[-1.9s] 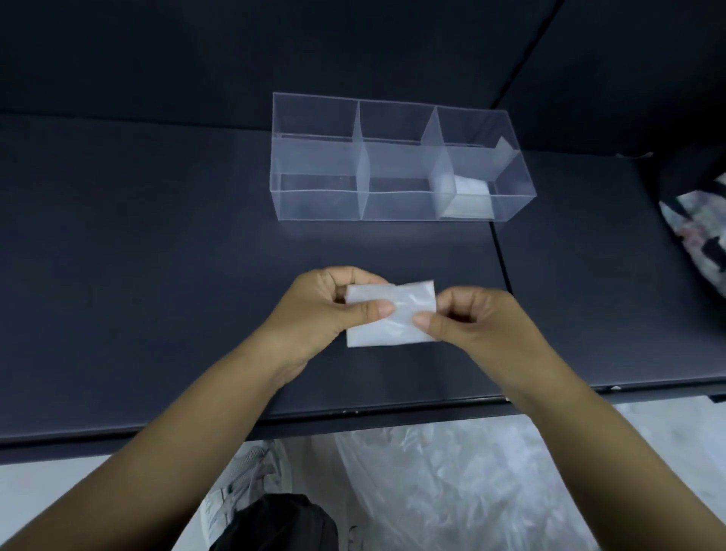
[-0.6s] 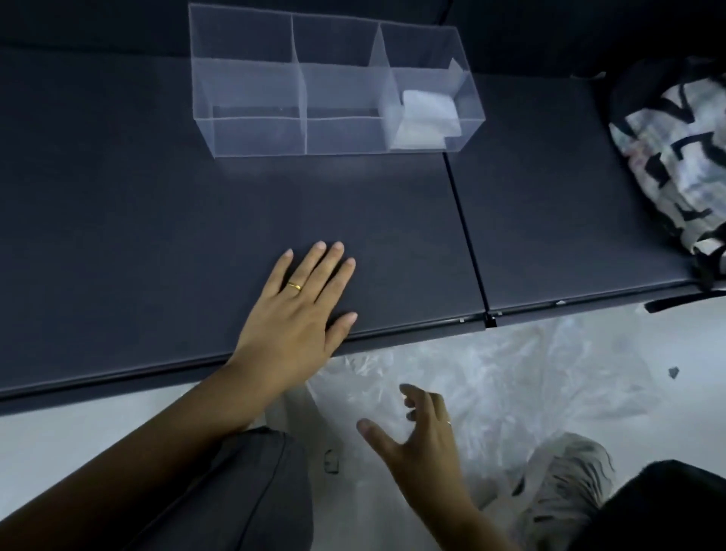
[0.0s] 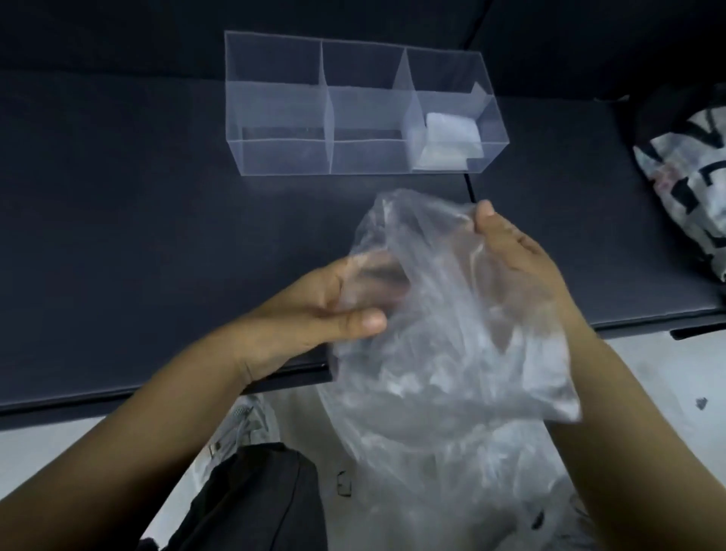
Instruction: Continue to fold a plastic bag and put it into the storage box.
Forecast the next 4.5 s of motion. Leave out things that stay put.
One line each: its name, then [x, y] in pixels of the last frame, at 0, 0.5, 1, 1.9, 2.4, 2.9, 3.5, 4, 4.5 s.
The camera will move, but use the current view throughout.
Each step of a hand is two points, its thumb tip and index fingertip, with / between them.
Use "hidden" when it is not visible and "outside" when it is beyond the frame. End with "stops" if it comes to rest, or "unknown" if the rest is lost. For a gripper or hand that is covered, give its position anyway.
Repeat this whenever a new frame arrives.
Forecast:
translucent plastic bag: [448, 318] [345, 266] [355, 273] [335, 311] [287, 298] [286, 288] [360, 243] [358, 248] [344, 272]
left hand: [396, 320]/[402, 265] [305, 239]/[291, 181] [327, 243]/[334, 242] [363, 215]/[358, 222] [257, 181]/[262, 199] [240, 179]/[244, 190] [226, 194]/[231, 211] [315, 306]/[316, 316] [262, 341]/[250, 361]
right hand: [480, 201]/[466, 225] [429, 266]/[449, 235] [439, 266]/[436, 266] [350, 178]/[350, 187] [408, 315]/[399, 284] [409, 313]/[417, 318] [478, 214]/[485, 202] [450, 328]/[447, 349] [517, 314]/[527, 320]

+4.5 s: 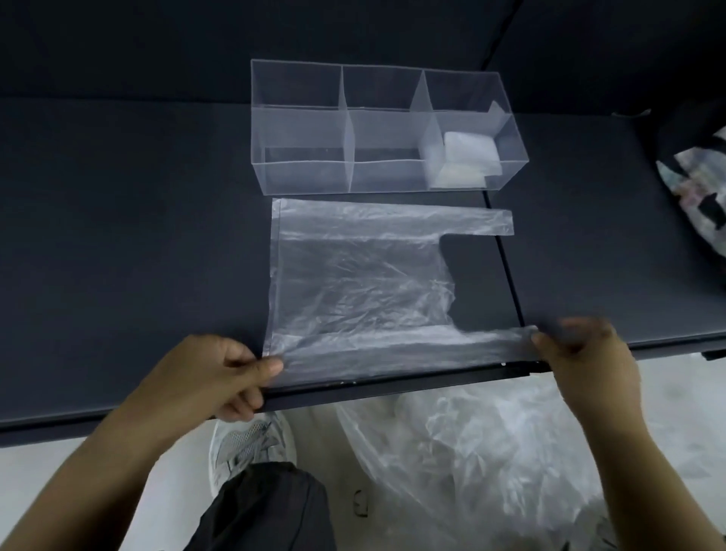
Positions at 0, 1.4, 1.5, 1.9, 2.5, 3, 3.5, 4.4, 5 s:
translucent plastic bag: [363, 290] [335, 303] [327, 299] [329, 278] [336, 266] [341, 267] [334, 273] [332, 266] [328, 260]
left hand: [283, 359]/[271, 379] [295, 386]/[305, 377] [279, 365]/[292, 360] [226, 250]/[235, 244] [278, 267]/[276, 239] [304, 302]/[282, 239] [307, 321]/[275, 245] [318, 298]/[328, 290] [214, 264]/[210, 257]
right hand: [540, 334]/[550, 340] [387, 383]/[387, 375] [423, 370]/[425, 369] [484, 261]/[481, 267] [461, 222]/[466, 244] [272, 279]/[279, 235] [407, 282]/[421, 239] [366, 310]/[357, 279] [374, 233]/[383, 257]

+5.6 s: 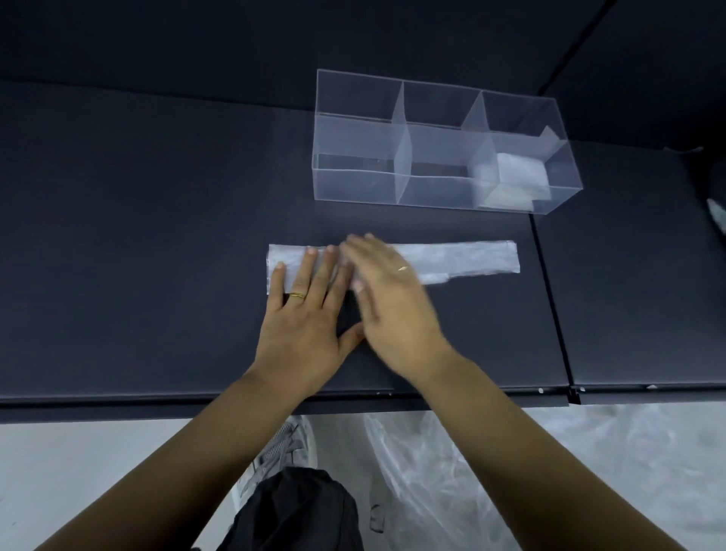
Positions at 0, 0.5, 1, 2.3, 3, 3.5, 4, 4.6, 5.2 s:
translucent plastic bag: [391, 261] [385, 265] [405, 288] [410, 299] [393, 282] [375, 274] [363, 276] [374, 290] [365, 282]
left hand: [366, 319]/[342, 255] [368, 319]/[340, 266] [383, 328]/[362, 257] [424, 310]/[408, 293] [467, 288]/[466, 281] [352, 244]/[370, 247] [308, 234]/[305, 213] [386, 320]/[405, 304] [338, 261]/[324, 230]
right hand: [363, 279]/[350, 239] [509, 253]/[511, 233] [522, 320]/[528, 306] [516, 341]/[526, 347] [465, 248]/[451, 234] [412, 296]/[398, 262] [408, 282]/[409, 270] [432, 322]/[423, 258] [386, 282]/[388, 285]

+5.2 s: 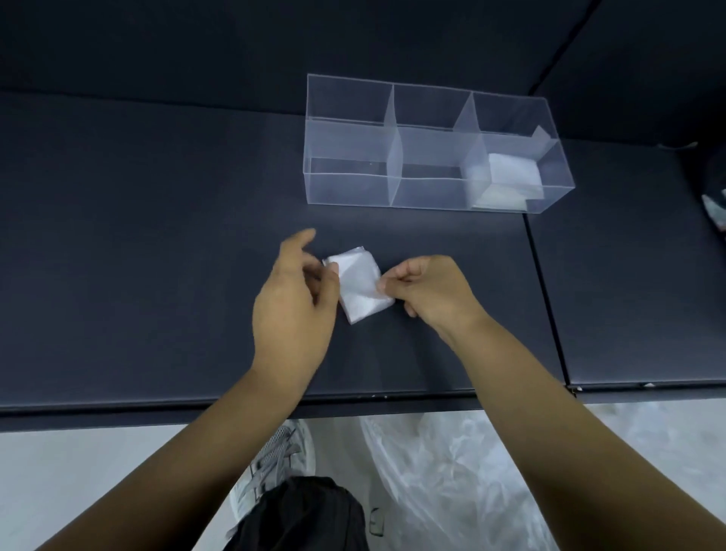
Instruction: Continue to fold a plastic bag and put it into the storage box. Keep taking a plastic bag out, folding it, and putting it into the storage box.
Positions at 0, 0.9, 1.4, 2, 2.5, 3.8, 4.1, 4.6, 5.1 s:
translucent plastic bag: [358, 285] [362, 291] [422, 278] [514, 169] [517, 175] stops
translucent plastic bag: hidden hidden hidden hidden hidden [472, 347] [409, 305] [395, 268] [419, 299]
left hand: [331, 264]/[316, 233] [387, 321]/[330, 248] [419, 283]/[416, 262] [397, 323]/[410, 319] [418, 359]/[404, 309] [457, 360]/[458, 330] [364, 285]/[377, 293] [308, 257]/[320, 271] [373, 293]/[381, 275]
right hand: [380, 284]/[382, 288] [375, 282]/[381, 265] [436, 281]/[437, 260] [532, 165]/[546, 164] [572, 201]/[585, 182] [535, 244]/[512, 269] [533, 254]/[547, 247] [501, 260]/[501, 267] [513, 266]/[508, 275]

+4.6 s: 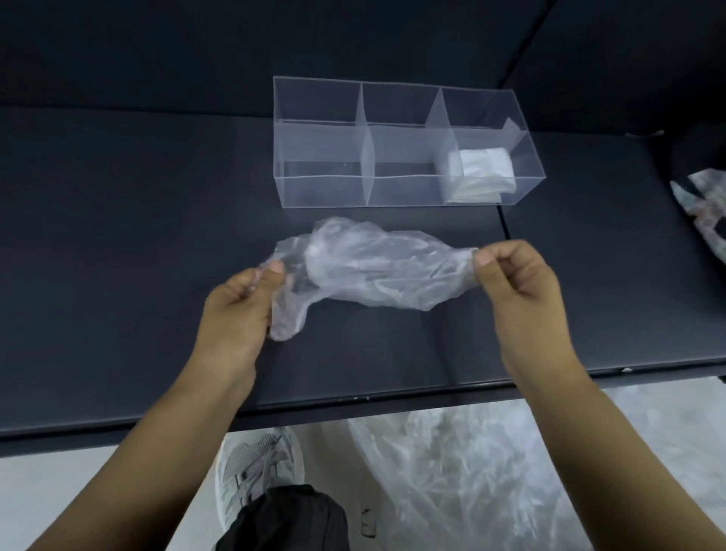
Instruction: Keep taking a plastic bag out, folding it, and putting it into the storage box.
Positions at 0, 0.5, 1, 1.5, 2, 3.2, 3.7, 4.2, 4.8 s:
translucent plastic bag: [369, 268] [394, 298] [371, 369] [360, 370] [335, 311] [388, 326] [356, 280] [375, 287] [380, 291]
left hand: [280, 262]/[293, 275] [348, 294]/[355, 276] [292, 260]/[284, 312] [408, 235]/[408, 228] [254, 212]/[258, 221] [322, 353]/[329, 364] [250, 290]/[254, 301] [310, 325]/[309, 335] [294, 357]/[285, 344]
right hand: [473, 255]/[473, 262] [485, 261]/[480, 270] [455, 319]/[439, 319] [387, 239]/[384, 269] [521, 242]/[515, 249] [419, 478]/[432, 387] [508, 345]/[517, 336] [510, 334]/[520, 331] [548, 336]/[561, 337]

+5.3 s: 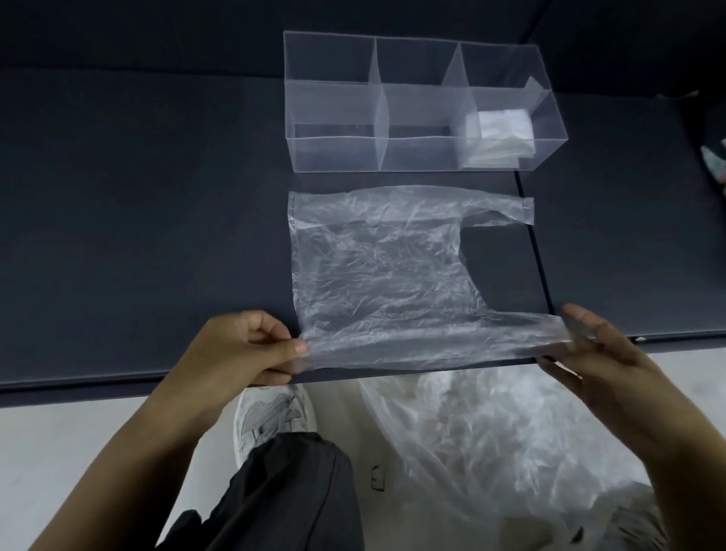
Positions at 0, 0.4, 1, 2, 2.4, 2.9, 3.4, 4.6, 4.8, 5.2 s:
translucent plastic bag: [386, 278] [385, 271] [387, 282] [376, 272] [379, 274] [378, 269] [374, 261] [366, 236] [365, 234] [371, 235]
left hand: [308, 347]/[291, 346] [302, 320]/[278, 319] [290, 324]/[276, 310] [344, 259]/[319, 213] [342, 325]/[308, 269] [389, 375]/[376, 311] [395, 366]/[378, 304] [278, 202]/[277, 212] [278, 197]/[270, 207] [350, 245]/[345, 200]
right hand: [559, 351]/[552, 308] [557, 320]/[562, 311] [581, 323]/[594, 308] [412, 259]/[431, 217] [477, 296]/[503, 254] [444, 369]/[446, 335] [447, 318]/[447, 328] [508, 210]/[508, 222] [500, 203]/[506, 222] [505, 205]/[516, 219]

